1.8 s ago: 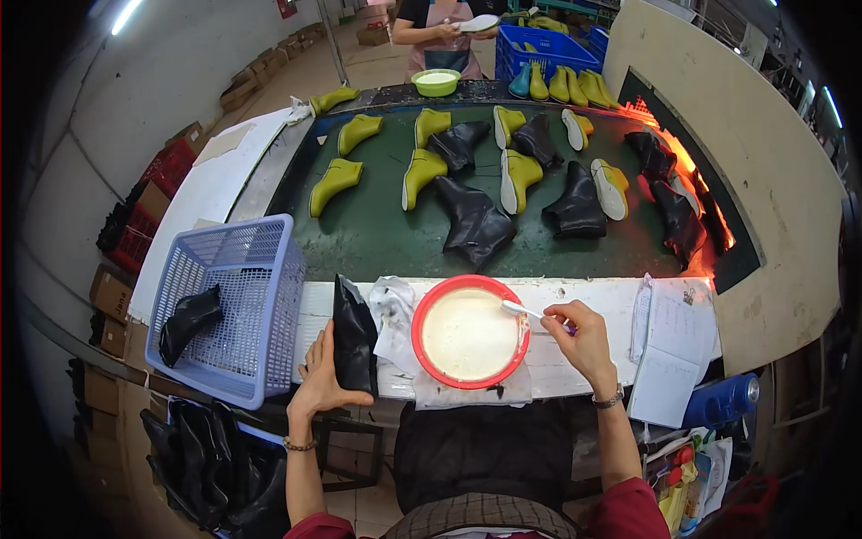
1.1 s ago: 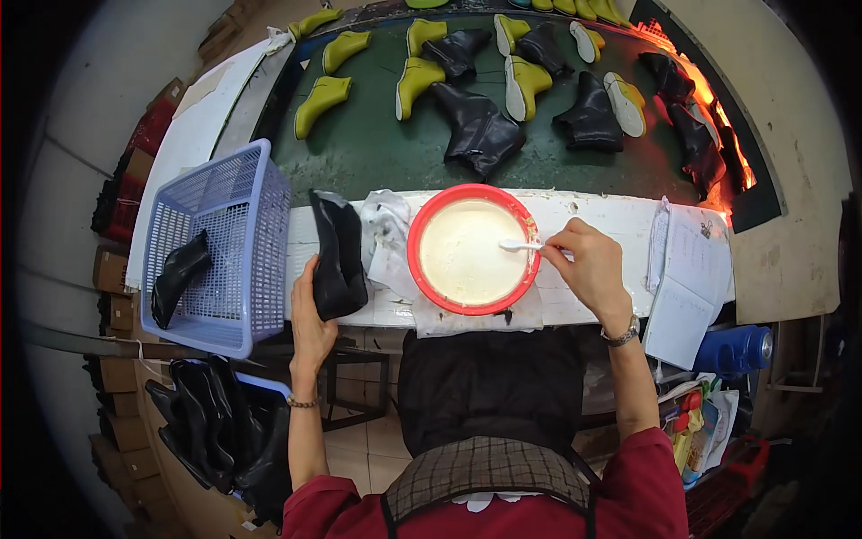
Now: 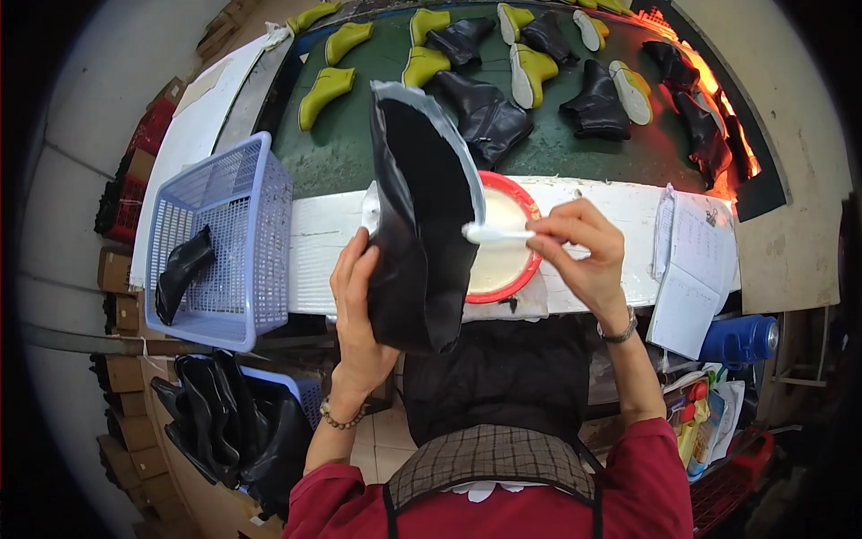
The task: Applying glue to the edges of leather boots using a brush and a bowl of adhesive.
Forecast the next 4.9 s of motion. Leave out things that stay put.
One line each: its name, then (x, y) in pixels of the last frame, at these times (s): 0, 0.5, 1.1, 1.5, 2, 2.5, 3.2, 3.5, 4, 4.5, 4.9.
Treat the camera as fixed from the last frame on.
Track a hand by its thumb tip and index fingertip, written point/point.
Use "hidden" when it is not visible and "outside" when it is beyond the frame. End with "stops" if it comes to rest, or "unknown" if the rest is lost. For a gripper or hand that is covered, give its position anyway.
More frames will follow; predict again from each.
white glue toothbrush: (515, 236) (499, 279) (531, 236) (498, 239) (499, 231) (510, 237) (499, 250) (539, 247) (475, 242) (467, 263) (493, 226)
black leather boot upper: (420, 222) (402, 186) (357, 243) (385, 288) (410, 299) (434, 302) (451, 321) (408, 292) (378, 194) (361, 188) (336, 188)
left hand: (420, 306)/(372, 246) (411, 255)/(358, 205) (337, 305)/(334, 288) (341, 344)/(343, 303) (360, 351)/(364, 310) (379, 357)/(393, 317) (390, 370)/(412, 322) (368, 348)/(370, 305) (372, 261)/(346, 226) (374, 251)/(346, 228) (345, 246)/(315, 223)
right hand: (531, 242)/(535, 224) (516, 280)/(519, 264) (546, 238)/(551, 231) (523, 239)/(521, 225) (519, 233)/(518, 221) (525, 234)/(525, 223) (513, 250)/(511, 228) (548, 249)/(548, 235) (498, 252)/(499, 231) (491, 271)/(489, 258) (506, 232)/(503, 229)

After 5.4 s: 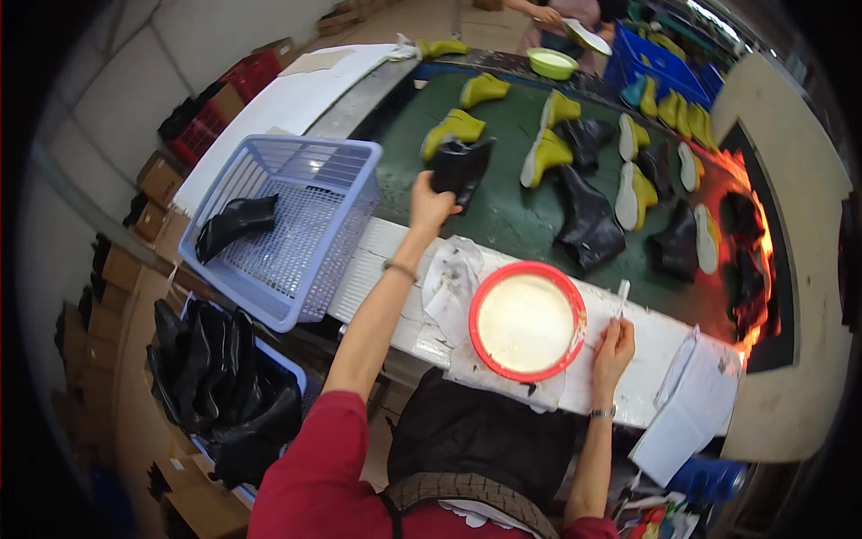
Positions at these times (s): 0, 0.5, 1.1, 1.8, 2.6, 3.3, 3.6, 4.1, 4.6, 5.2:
white glue toothbrush: (621, 307) (622, 307) (630, 312) (578, 333) (570, 330) (537, 341) (569, 330) (566, 340) (552, 331) (571, 342)
black leather boot upper: (461, 168) (490, 184) stops
black leather boot upper: (234, 224) (234, 224) (245, 149) (414, 258) (445, 343) (444, 320) (415, 277) (415, 283) (465, 289) (492, 299)
left hand: (451, 197)/(445, 175) (299, 159)/(289, 133) (173, 181)/(180, 149) (449, 260)/(429, 207) (444, 346)/(452, 310) (441, 310)/(433, 292) (422, 272)/(394, 233) (390, 328)/(399, 271) (399, 352)/(425, 291) (451, 360)/(442, 299)
right hand: (615, 321)/(610, 322) (618, 320)/(612, 323) (624, 326)/(619, 325) (588, 342)/(590, 336) (579, 337)/(581, 325) (546, 348)/(549, 336) (581, 338)/(583, 332) (579, 346)/(583, 343) (563, 342)/(566, 331) (579, 351)/(585, 338)

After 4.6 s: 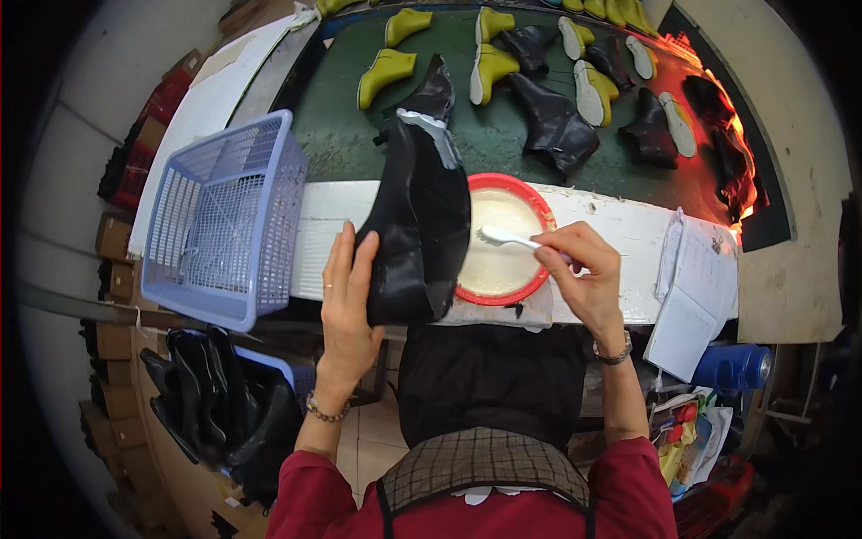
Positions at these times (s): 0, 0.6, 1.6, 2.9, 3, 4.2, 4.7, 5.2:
white glue toothbrush: (525, 243) (549, 250) (552, 241) (507, 272) (534, 273) (484, 259) (546, 277) (468, 249)
black leather boot upper: (420, 222) (451, 224) (459, 225) (426, 312) (416, 305) (493, 343) (467, 320) (492, 349)
left hand: (370, 309)/(370, 235) (422, 301)/(386, 237) (425, 297)/(394, 245) (366, 313)/(370, 289) (357, 300)/(359, 266) (420, 351)/(453, 314) (394, 338)/(420, 300) (425, 362)/(452, 344)
right hand: (541, 252)/(541, 239) (561, 257)/(564, 242) (565, 249)/(567, 237) (533, 266)/(535, 250) (553, 272)/(558, 255) (512, 262)/(513, 242) (554, 277)/(557, 259) (497, 245)/(490, 227)

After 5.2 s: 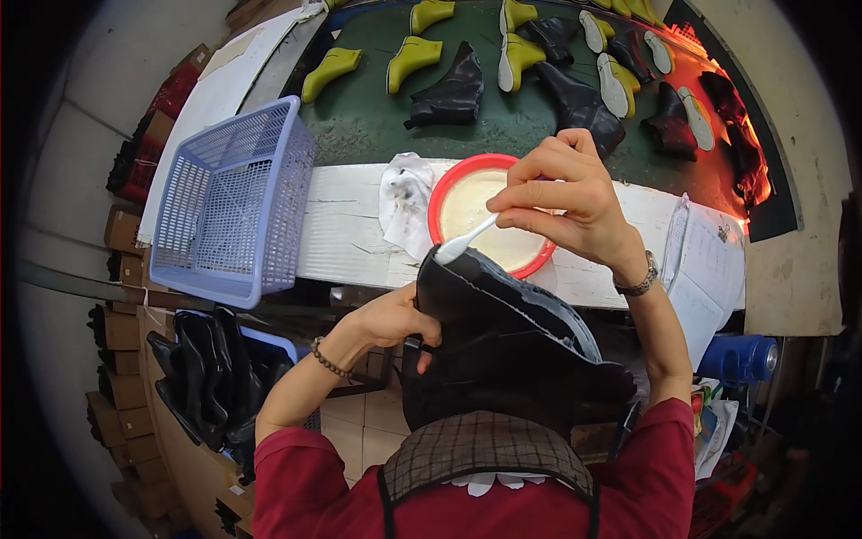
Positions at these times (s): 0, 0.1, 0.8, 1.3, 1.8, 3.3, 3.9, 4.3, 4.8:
white glue toothbrush: (482, 228) (492, 198) (542, 231) (534, 252) (625, 166) (641, 231) (637, 210) (634, 198) (627, 184)
black leather boot upper: (505, 330) (500, 312) (469, 131) (476, 138) (461, 210) (428, 17) (447, 23) (446, 35) (446, 35)
light blue plastic basket: (230, 206) (230, 206) (230, 206) (230, 206) (230, 206) (230, 206) (230, 206) (230, 206) (210, 188)
left hand: (438, 342)/(465, 324) (427, 337)/(456, 319) (449, 197)/(406, 158) (442, 205)/(416, 168) (427, 271)/(431, 253) (424, 46)/(423, 46) (456, 24)/(400, 30) (345, 125)/(324, 78) (216, 205)/(207, 185)
right hand: (510, 224)/(505, 205) (517, 191)/(511, 174) (559, 247)/(567, 225) (552, 265)/(550, 252) (590, 199)/(609, 158) (624, 232)/(611, 230) (617, 216)/(622, 202) (615, 207)/(621, 193) (612, 196)/(617, 182)

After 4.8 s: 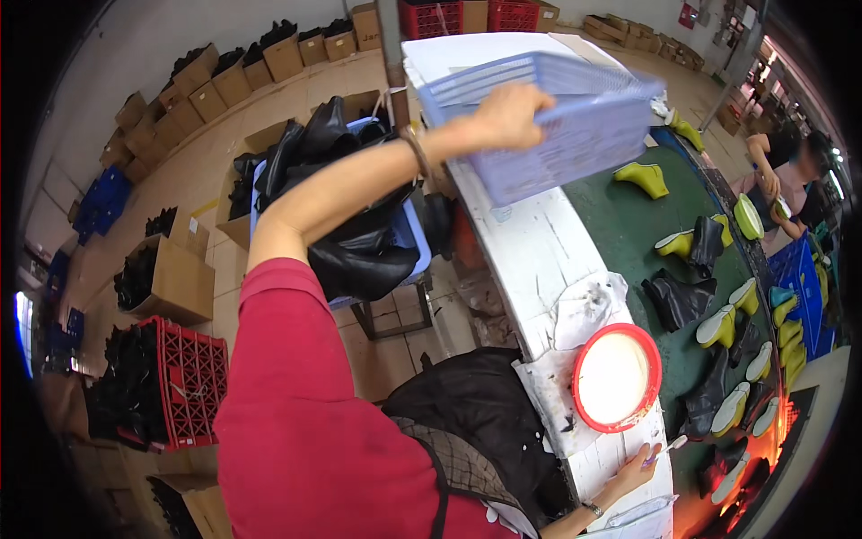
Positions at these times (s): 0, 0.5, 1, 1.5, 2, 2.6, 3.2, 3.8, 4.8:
white glue toothbrush: (663, 451) (663, 438) (674, 445) (683, 447) (677, 443) (649, 457) (641, 458) (621, 428) (628, 414)
black leather boot upper: (330, 168) (330, 168) (330, 168) (330, 168) (330, 168) (346, 164) (304, 91) (561, 374) (585, 362)
light blue plastic basket: (545, 124) (99, 149) (88, 296) (292, 405) (226, 454) hidden hidden hidden hidden
right hand: (649, 446)/(659, 444) (648, 433)/(655, 430) (660, 438)/(665, 435) (666, 440)/(668, 438) (662, 438)/(668, 437) (638, 456)/(648, 456) (631, 466)/(638, 458) (622, 437)/(628, 437) (628, 420)/(636, 415)

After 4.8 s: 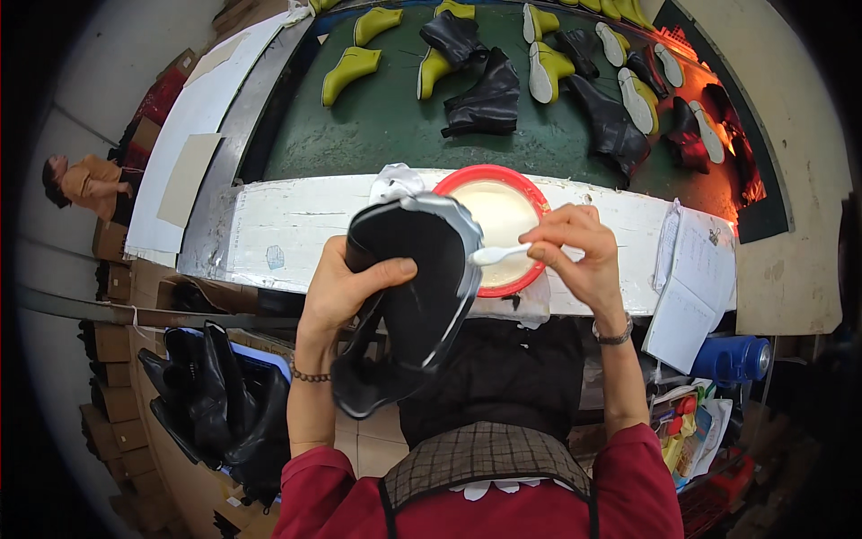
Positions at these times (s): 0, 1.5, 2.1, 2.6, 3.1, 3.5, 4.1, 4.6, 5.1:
white glue toothbrush: (519, 251) (564, 240) (513, 237) (527, 223) (500, 268) (511, 253) (513, 251) (520, 250) (508, 244)
black leather boot upper: (411, 296) (322, 230) (426, 212) (436, 218) (413, 176) (408, 184) (409, 295) (427, 308) (463, 309)
left hand: (412, 259)/(415, 252) (319, 288)/(300, 230) (394, 310)/(402, 245) (413, 303)/(389, 240) (412, 268)/(368, 207) (383, 259)/(368, 208) (346, 319)/(352, 285) (364, 329)/(370, 282) (392, 337)/(412, 294)
right hand: (525, 254)/(525, 241) (578, 248)/(579, 245) (532, 248)/(532, 234) (541, 231)/(543, 215) (522, 268)/(524, 251) (532, 264)/(531, 255) (535, 251)/(535, 232) (537, 252)/(535, 237) (531, 244)/(529, 228)

